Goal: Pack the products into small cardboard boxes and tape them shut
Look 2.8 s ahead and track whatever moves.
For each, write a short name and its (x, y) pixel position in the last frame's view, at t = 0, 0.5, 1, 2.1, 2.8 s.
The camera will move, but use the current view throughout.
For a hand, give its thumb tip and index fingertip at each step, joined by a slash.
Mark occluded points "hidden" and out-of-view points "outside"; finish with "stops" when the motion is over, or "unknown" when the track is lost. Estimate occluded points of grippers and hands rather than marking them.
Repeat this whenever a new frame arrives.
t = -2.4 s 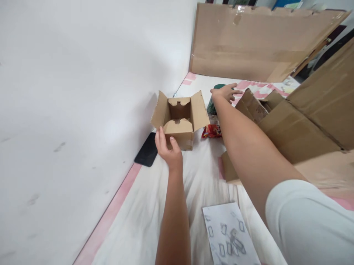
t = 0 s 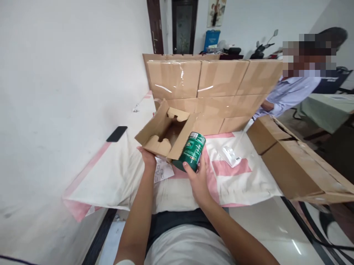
small cardboard box: (166, 135) (193, 154) (200, 160) (204, 164) (204, 164)
green can: (191, 152) (218, 161) hidden (194, 179) (195, 178)
left hand: (133, 146)/(149, 138) (188, 182)/(179, 165) (194, 185)/(189, 170) (185, 170)/(187, 171) (188, 163)/(187, 161)
right hand: (179, 162)/(197, 148) (211, 160)/(211, 148) unknown

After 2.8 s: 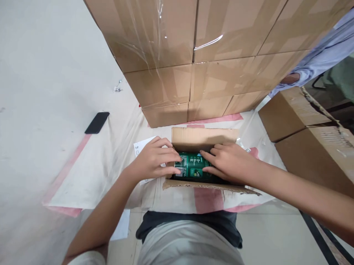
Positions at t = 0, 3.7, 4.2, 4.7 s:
green can: (194, 166) (203, 164) stops

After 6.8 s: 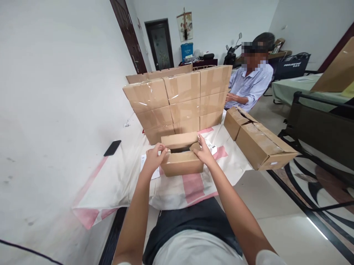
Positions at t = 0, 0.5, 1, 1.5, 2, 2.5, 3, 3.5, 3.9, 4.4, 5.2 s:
left hand: (166, 149)/(166, 148) (170, 153)/(168, 148) (167, 155)/(172, 153) (167, 154)/(169, 157) (167, 153)/(167, 156) (167, 152)/(167, 155) (169, 150)/(168, 145) (170, 150)/(166, 147) (164, 149)/(162, 146) (219, 149)/(212, 137) (216, 147)/(209, 137)
right hand: (193, 149)/(196, 133) (193, 149)/(197, 135) (193, 149)/(197, 135) (193, 150)/(197, 136) (193, 150)/(196, 136) (193, 149)/(197, 146) (192, 150)/(196, 148) (197, 145)/(197, 143) (213, 142)/(213, 146) (209, 141)/(213, 145) (214, 150)/(220, 154)

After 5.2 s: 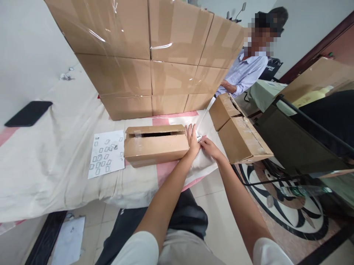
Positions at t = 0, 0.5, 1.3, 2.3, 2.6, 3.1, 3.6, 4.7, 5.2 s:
strip of clear tape: (200, 139) (217, 150) (122, 146) (144, 134) (143, 136) stops
right hand: (198, 140)/(204, 146) (219, 150)/(214, 155) (150, 150)/(153, 131) (148, 153)/(151, 135) (148, 152)/(151, 136) (149, 151)/(152, 136) (154, 154)/(147, 148) (161, 140)/(161, 135) (191, 139)/(189, 135)

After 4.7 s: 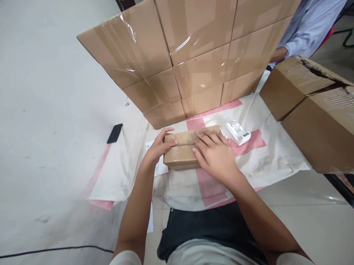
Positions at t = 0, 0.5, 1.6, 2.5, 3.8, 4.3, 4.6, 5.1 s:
left hand: (179, 140)/(174, 131) (171, 136)/(166, 128) (174, 138)/(171, 142) (171, 138)/(169, 140) (172, 143)/(173, 147) (148, 150)/(142, 146) (157, 165)/(141, 158) (146, 175)/(139, 168)
right hand: (194, 147)/(194, 141) (233, 143)/(228, 139) (210, 127)/(206, 125) (209, 127)/(208, 127) (221, 130)/(209, 124) (224, 123)/(213, 119) (223, 122)/(214, 120) (208, 178)/(204, 183)

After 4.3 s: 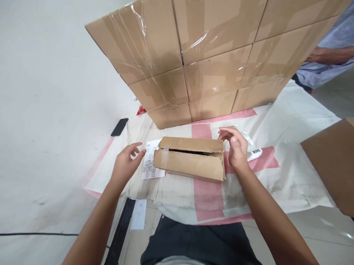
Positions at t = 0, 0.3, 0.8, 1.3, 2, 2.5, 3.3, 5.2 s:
small cardboard box: (190, 158) (190, 158) (190, 158) (190, 158) (190, 158) (190, 158) (186, 157) (341, 60)
small white label sticker: hidden hidden hidden hidden (146, 183) (213, 197) (218, 162) hidden
left hand: (146, 151)/(142, 146) (154, 167)/(140, 157) (142, 176)/(136, 167) (141, 193)/(142, 186) (143, 192)/(144, 185) (152, 167)/(151, 157) (178, 167)/(184, 152) (207, 174)/(215, 167)
right hand: (232, 137)/(220, 130) (231, 135)/(221, 131) (204, 197)/(198, 202) (151, 186)/(147, 183) (148, 183)/(147, 184) (215, 198)/(215, 198) (218, 164)/(217, 155) (327, 70)/outside

